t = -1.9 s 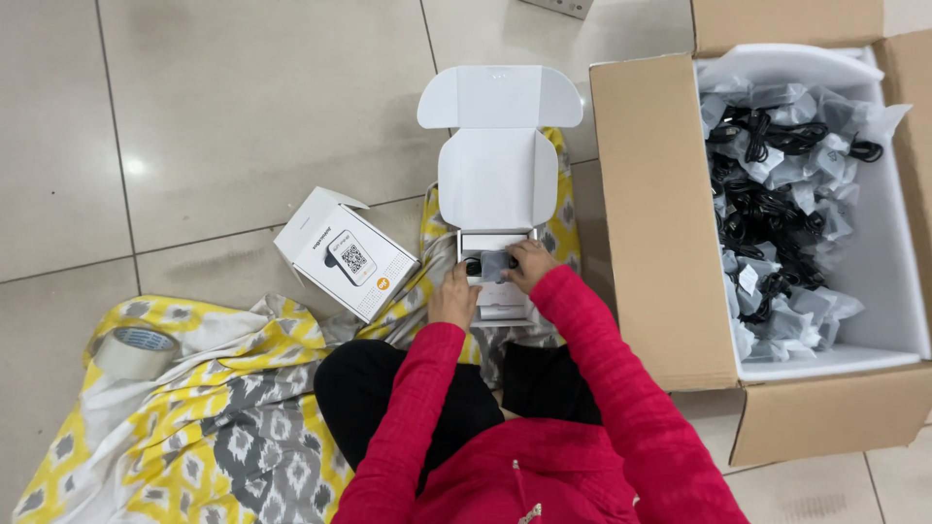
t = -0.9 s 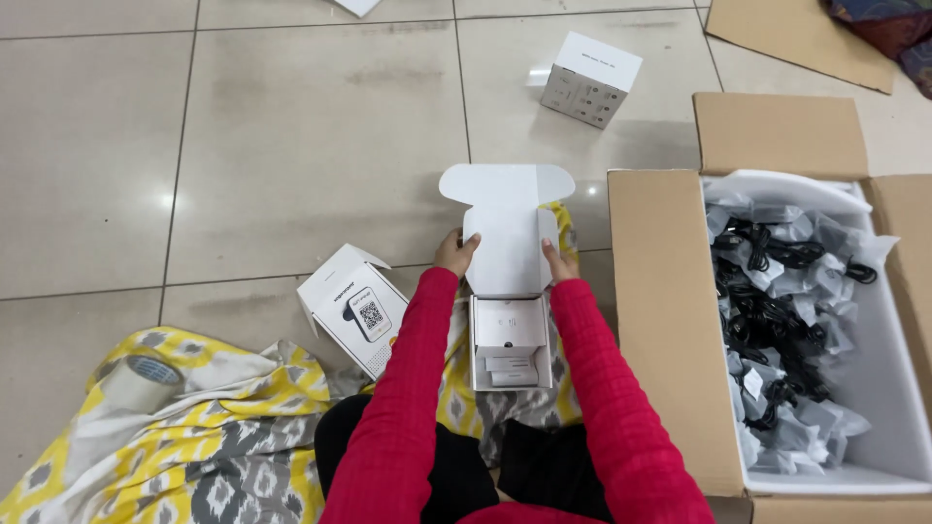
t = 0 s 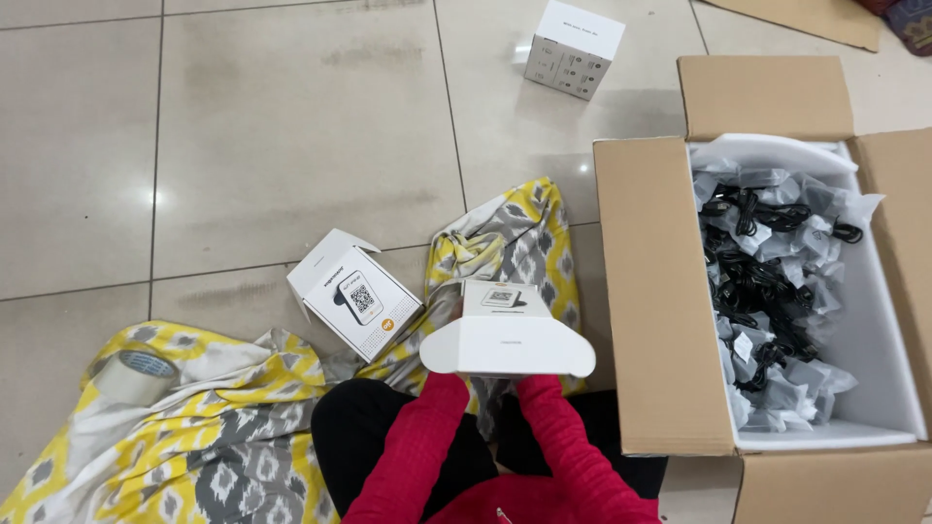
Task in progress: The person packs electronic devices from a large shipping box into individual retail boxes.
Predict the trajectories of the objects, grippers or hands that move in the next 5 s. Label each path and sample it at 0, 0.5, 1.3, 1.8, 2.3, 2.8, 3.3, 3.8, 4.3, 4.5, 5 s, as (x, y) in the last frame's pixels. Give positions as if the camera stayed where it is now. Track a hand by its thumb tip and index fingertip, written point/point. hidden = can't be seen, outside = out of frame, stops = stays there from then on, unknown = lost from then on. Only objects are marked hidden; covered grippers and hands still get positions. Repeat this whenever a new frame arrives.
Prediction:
white retail box: (504, 320) (490, 320) (484, 312) (487, 289) (483, 288) (484, 281) (548, 281) outside outside outside hidden
left hand: (470, 307)/(463, 281) (405, 346)/(407, 328) (476, 349)/(450, 328) (477, 307)/(454, 308) (473, 323)/(446, 305) (463, 282)/(429, 282) (533, 358)/(487, 295) outside outside (644, 471)/(655, 456) (306, 289)/(320, 299)
right hand: (533, 322)/(526, 309) (497, 402)/(500, 382) (504, 337)/(514, 333) (511, 316)/(523, 317) (519, 315)/(522, 319) (503, 285)/(526, 287) (581, 339)/(609, 308) outside outside (663, 515)/(688, 503) (405, 297)/(437, 289)

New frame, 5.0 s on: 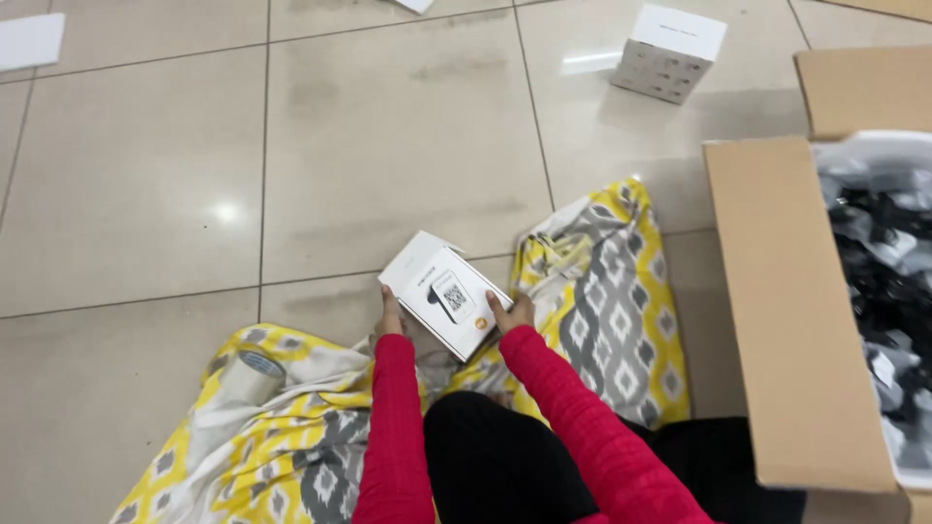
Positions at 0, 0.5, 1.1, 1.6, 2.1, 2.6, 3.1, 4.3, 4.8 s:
white retail box: (446, 297) (503, 237) (574, 302) (585, 338) (608, 315) (593, 321) (594, 330) (599, 348) (599, 348)
left hand: (392, 286)/(400, 298) (538, 314)/(519, 307) (533, 260)/(503, 254) (574, 396)/(579, 391) (629, 338)/(621, 321) (614, 294)/(592, 261) (590, 357)/(602, 299) (793, 272)/(787, 261) (881, 246)/(890, 215)
right hand: (488, 297)/(516, 292) (556, 253)/(579, 243) (607, 332)/(634, 333) (643, 331)/(645, 316) (614, 349)/(634, 325) (596, 375)/(643, 342) (605, 383)/(639, 332) (793, 335)/(816, 323) (805, 321)/(831, 312)

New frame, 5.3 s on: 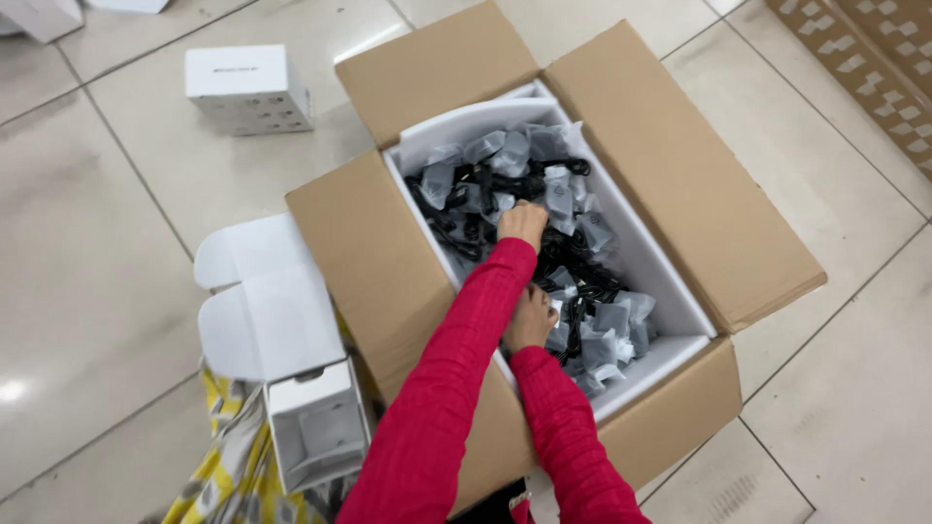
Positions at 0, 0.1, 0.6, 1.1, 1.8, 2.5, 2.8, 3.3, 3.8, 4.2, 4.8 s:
power adapter in plastic wrap: hidden hidden (377, 429) (385, 412) (376, 443) (362, 418) (372, 398) (388, 396) (355, 421) (343, 444) (355, 429)
coiled black cable: hidden hidden outside outside hidden hidden outside (279, 491) outside stops
left hand: (533, 218)/(531, 210) (532, 245)/(523, 216) (298, 450)/(292, 425) (343, 457)/(328, 432) (335, 426)/(334, 426) (368, 422)/(365, 425) (331, 445)/(328, 432) (355, 420)/(354, 412) (356, 460)/(338, 437) (342, 473)/(320, 438) (356, 429)/(360, 436)
right hand: (503, 301)/(522, 279) (524, 289)/(537, 272) (364, 434)/(377, 420) (377, 434)/(388, 420) (380, 455)/(380, 423) (352, 430)/(365, 391) (368, 411)/(374, 387) (384, 405)/(394, 380) (364, 423)/(375, 391) (335, 467)/(341, 428) (373, 437)/(373, 427)

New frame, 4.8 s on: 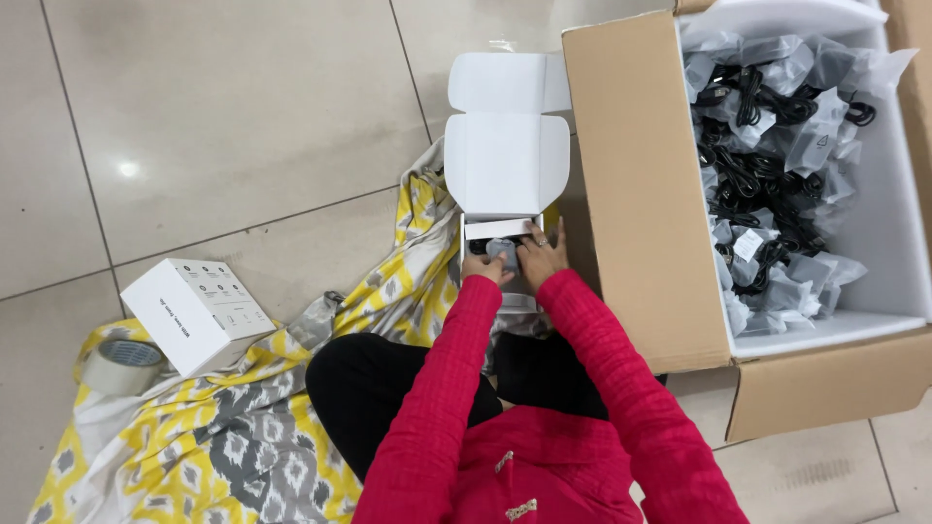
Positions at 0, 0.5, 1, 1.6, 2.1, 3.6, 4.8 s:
white retail box: (502, 255) (503, 252) (504, 244) (505, 240) (503, 231) (513, 221) (534, 223)
power adapter in plastic wrap: (502, 253) (499, 247) (502, 241) (508, 233) (503, 229) (502, 233) (521, 216)
left hand: (500, 255)/(499, 263) (495, 249)/(489, 251) (494, 246)/(485, 242) (502, 242)/(491, 222) (478, 229)/(480, 223) (485, 244)/(484, 231) (505, 225)/(486, 184)
right hand: (521, 263)/(522, 255) (520, 267)/(522, 254) (513, 266)/(522, 252) (513, 254)/(522, 250) (500, 249)/(516, 246) (516, 257)/(521, 236) (526, 235)/(563, 212)

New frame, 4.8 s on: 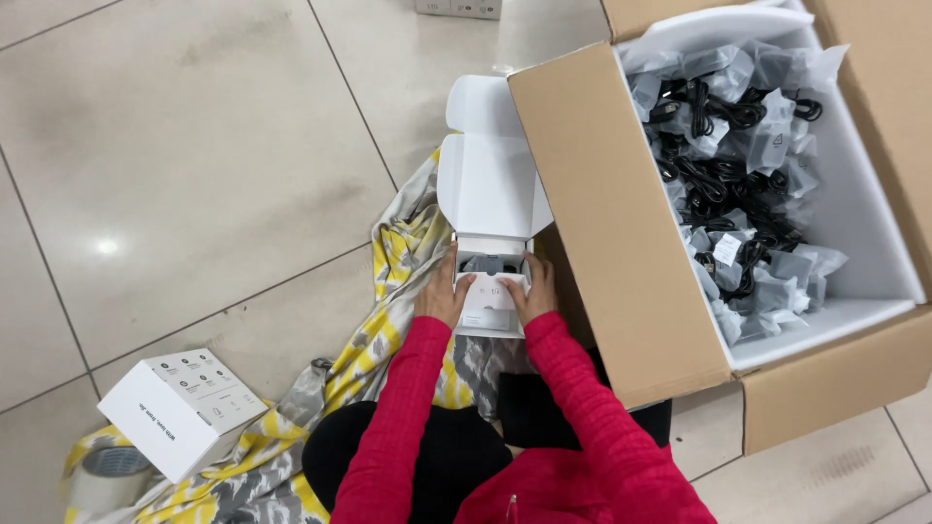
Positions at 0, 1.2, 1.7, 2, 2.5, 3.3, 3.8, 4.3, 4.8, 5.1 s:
white retail box: (491, 284) (493, 268) (468, 287) (462, 291) (459, 281) (459, 302) (455, 284) (476, 303) (474, 304) (476, 318)
left hand: (476, 277)/(449, 240) (473, 232)/(440, 237) (441, 241)/(401, 224) (418, 196)/(400, 185) (425, 249)/(405, 219) (418, 293)/(402, 268) (386, 268)/(398, 247) (424, 293)/(419, 271) (438, 316)/(408, 281) (457, 331)/(433, 277)
right hand: (500, 281)/(532, 252) (513, 248)/(549, 242) (492, 242)/(502, 234) (467, 311)/(517, 239) (475, 302)/(509, 242) (509, 294)/(542, 259) (495, 258)/(486, 245) (504, 280)/(489, 265) (510, 303)/(513, 285) (506, 310)/(508, 297)

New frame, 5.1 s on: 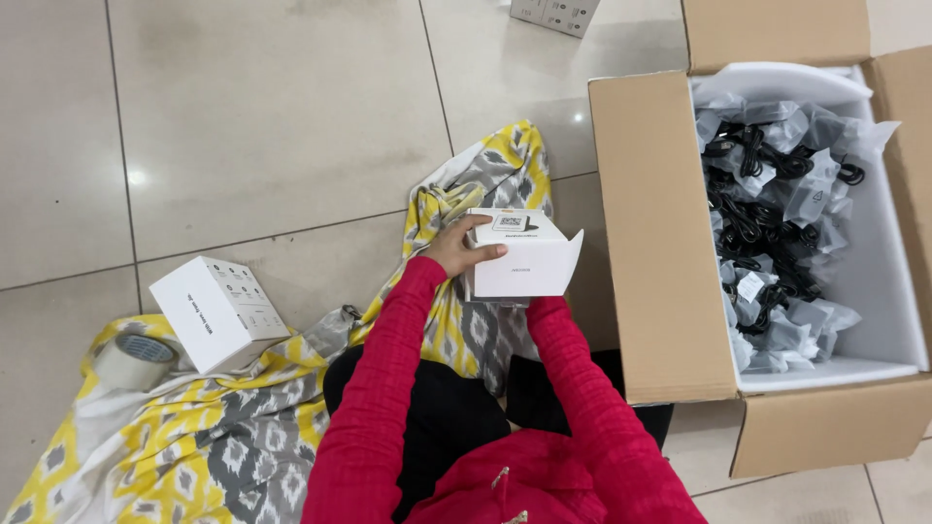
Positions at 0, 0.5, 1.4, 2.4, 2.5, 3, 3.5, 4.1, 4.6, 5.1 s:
white retail box: (517, 256) (487, 274) (491, 262) (739, 354) (906, 490) outside outside hidden hidden hidden
white retail box: (218, 313) (218, 313) (218, 313) (218, 313) hidden hidden hidden (232, 279) (402, 245) (455, 267)
left hand: (502, 258)/(485, 217) (480, 293)/(449, 256) (485, 285)/(448, 276) (665, 391)/(636, 303) (807, 513)/(788, 399) (748, 523)/(757, 476) (793, 508)/(797, 490) (292, 286)/(215, 285) (405, 300)/(371, 242) (481, 300)/(484, 255)
right hand: (531, 274)/(534, 265) (530, 298)/(557, 265) (511, 281)/(533, 281) (723, 396)/(768, 363) (851, 523)/(899, 491) outside (818, 521)/(820, 523) (335, 266)/(339, 261) (441, 255)/(406, 254) (510, 270)/(480, 263)

